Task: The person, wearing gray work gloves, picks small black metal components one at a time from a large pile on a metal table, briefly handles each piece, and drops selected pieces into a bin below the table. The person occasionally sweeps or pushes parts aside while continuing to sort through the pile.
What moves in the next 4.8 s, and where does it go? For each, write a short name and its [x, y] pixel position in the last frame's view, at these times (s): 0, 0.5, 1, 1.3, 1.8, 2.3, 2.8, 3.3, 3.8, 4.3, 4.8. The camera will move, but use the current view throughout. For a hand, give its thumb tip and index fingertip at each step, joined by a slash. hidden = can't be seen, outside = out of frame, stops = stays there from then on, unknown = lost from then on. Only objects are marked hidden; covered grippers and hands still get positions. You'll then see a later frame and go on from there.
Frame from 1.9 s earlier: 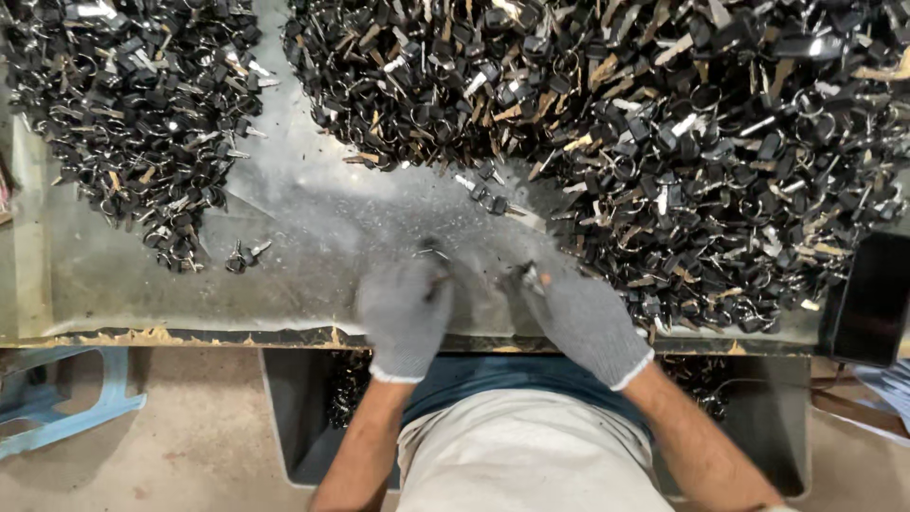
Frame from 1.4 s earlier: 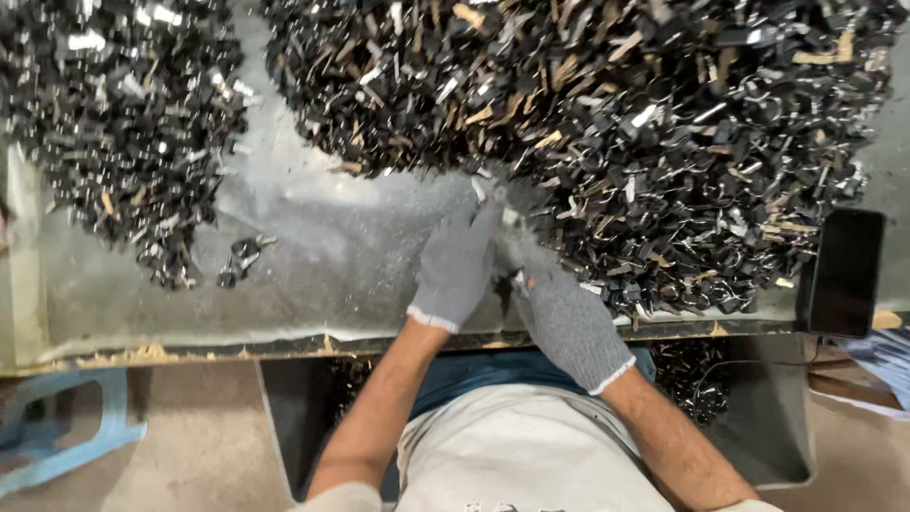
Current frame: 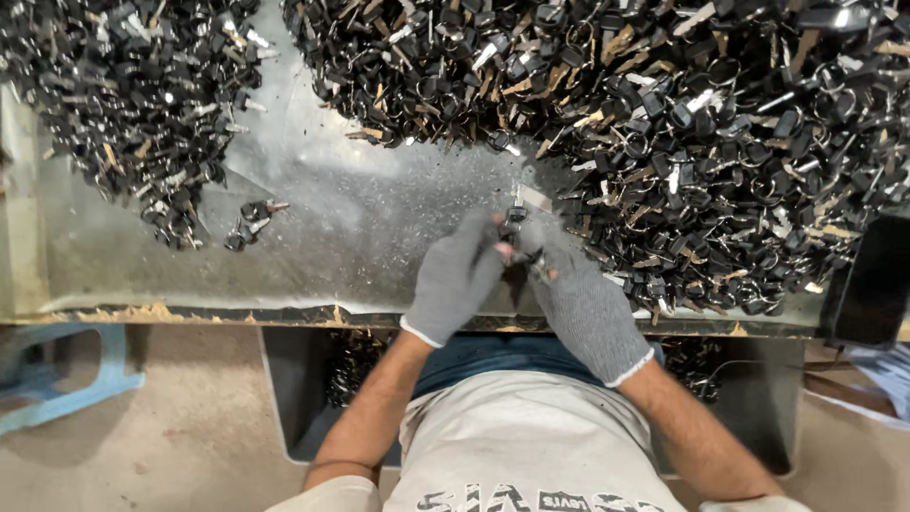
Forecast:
black-headed keys on a ring: [512, 228] [516, 231] [519, 229] [511, 229] [514, 233] [517, 239] [523, 238] [343, 243] [258, 241] stops
black-headed keys on a ring: hidden hidden hidden hidden hidden [506, 145] [506, 145] [506, 145] [543, 245] [509, 226] [511, 227]
small metal hand tool: [536, 263] [547, 256] [530, 259] [518, 261] [523, 262] [528, 262] [533, 258] [514, 255] hidden hidden hidden
left hand: [493, 247]/[498, 217] [506, 243]/[505, 215] [500, 251]/[505, 231] [497, 256]/[489, 208] [497, 256]/[499, 223] [500, 266]/[501, 246] [504, 271]/[501, 260] [460, 211]/[466, 183] [523, 253]/[547, 225] [500, 253]/[503, 231] [503, 254]/[511, 223]
right hand: [535, 280]/[546, 256] [544, 269]/[559, 261] [537, 257]/[541, 247] [538, 262]/[541, 227] [534, 265]/[545, 243] [536, 273]/[544, 238] [527, 273]/[536, 254] [518, 273]/[535, 245] [546, 286]/[546, 271] [528, 265]/[536, 241] [537, 268]/[542, 251]

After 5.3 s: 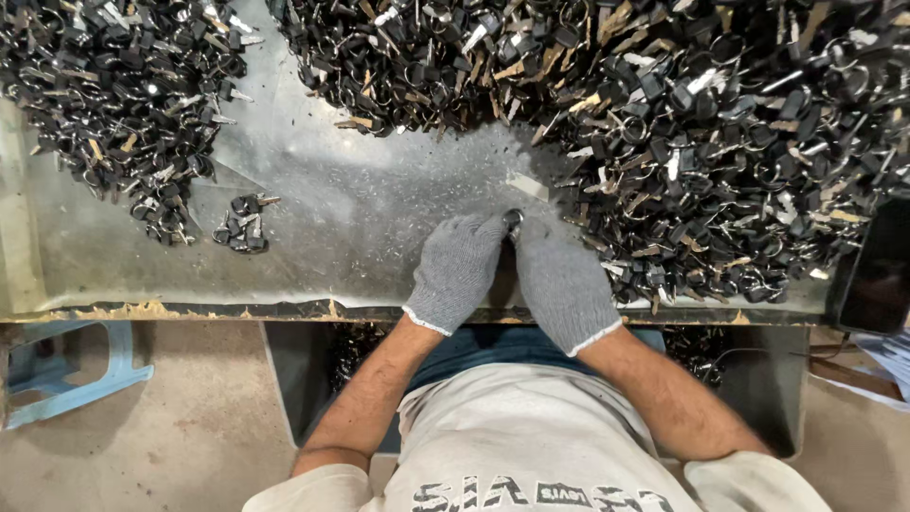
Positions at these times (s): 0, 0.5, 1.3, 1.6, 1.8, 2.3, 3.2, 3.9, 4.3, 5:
black-headed keys on a ring: [512, 222] [509, 223] [516, 236] [514, 230] [513, 232] [505, 218] [508, 207] [525, 234] [356, 221] [231, 204]
small metal hand tool: hidden hidden [526, 249] [536, 251] [525, 275] [548, 251] hidden [532, 249] stops
left hand: [496, 244]/[501, 221] [490, 249]/[499, 218] [501, 261]/[494, 258] [499, 269]/[481, 269] [484, 244]/[497, 225] [499, 234]/[485, 209] [489, 253]/[502, 221] [504, 262]/[495, 261] [483, 214]/[478, 210] [537, 140]/[530, 111]
right hand: [530, 244]/[538, 229] [519, 254]/[528, 251] [529, 262]/[535, 232] [537, 272]/[548, 230] [524, 287]/[533, 244] [548, 261]/[559, 249] [522, 259]/[529, 243] [531, 269]/[538, 259] [540, 266]/[551, 226] [533, 267]/[541, 245]

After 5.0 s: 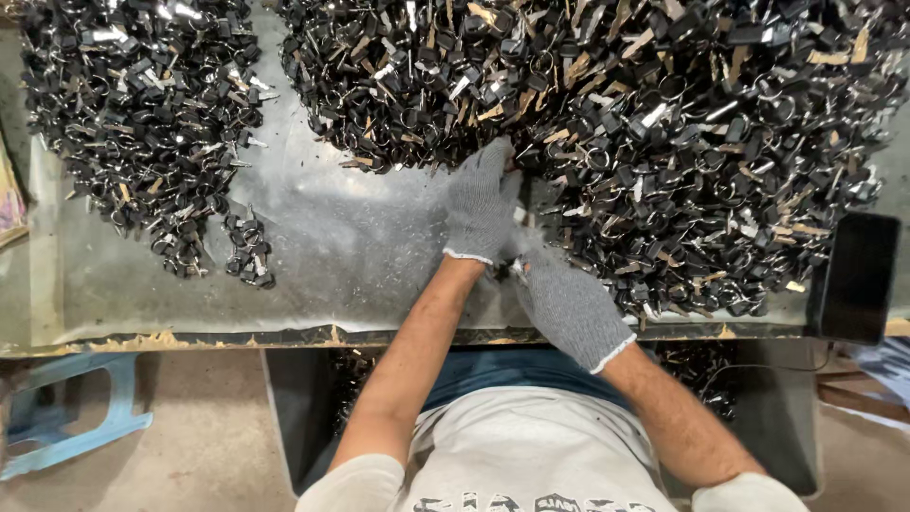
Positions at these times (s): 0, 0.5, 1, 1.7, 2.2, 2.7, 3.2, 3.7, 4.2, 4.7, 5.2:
black-headed keys on a ring: hidden [517, 169] [496, 260] [499, 260] [500, 252] [499, 258] [499, 260] [497, 273] [498, 257] [388, 272] [266, 288]
small metal hand tool: [516, 266] [519, 271] [523, 271] [514, 272] [512, 277] [510, 282] [511, 274] [500, 309] [516, 266] [511, 269] [511, 284]
left hand: [518, 171]/[510, 146] [509, 173]/[512, 154] [491, 264]/[498, 254] [488, 273]/[486, 256] [480, 278]/[483, 249] [483, 284]/[481, 273] [486, 290]/[481, 287] [483, 273]/[509, 241] [481, 275]/[482, 252] [447, 260]/[436, 238] [498, 275]/[499, 253]
right hand: [522, 286]/[528, 266] [523, 294]/[535, 271] [526, 283]/[539, 270] [521, 281]/[530, 270] [517, 277]/[529, 268] [523, 294]/[529, 257] [506, 296]/[520, 288] [501, 324]/[508, 304] [516, 282]/[529, 269] [509, 286]/[523, 275] [518, 303]/[532, 256]

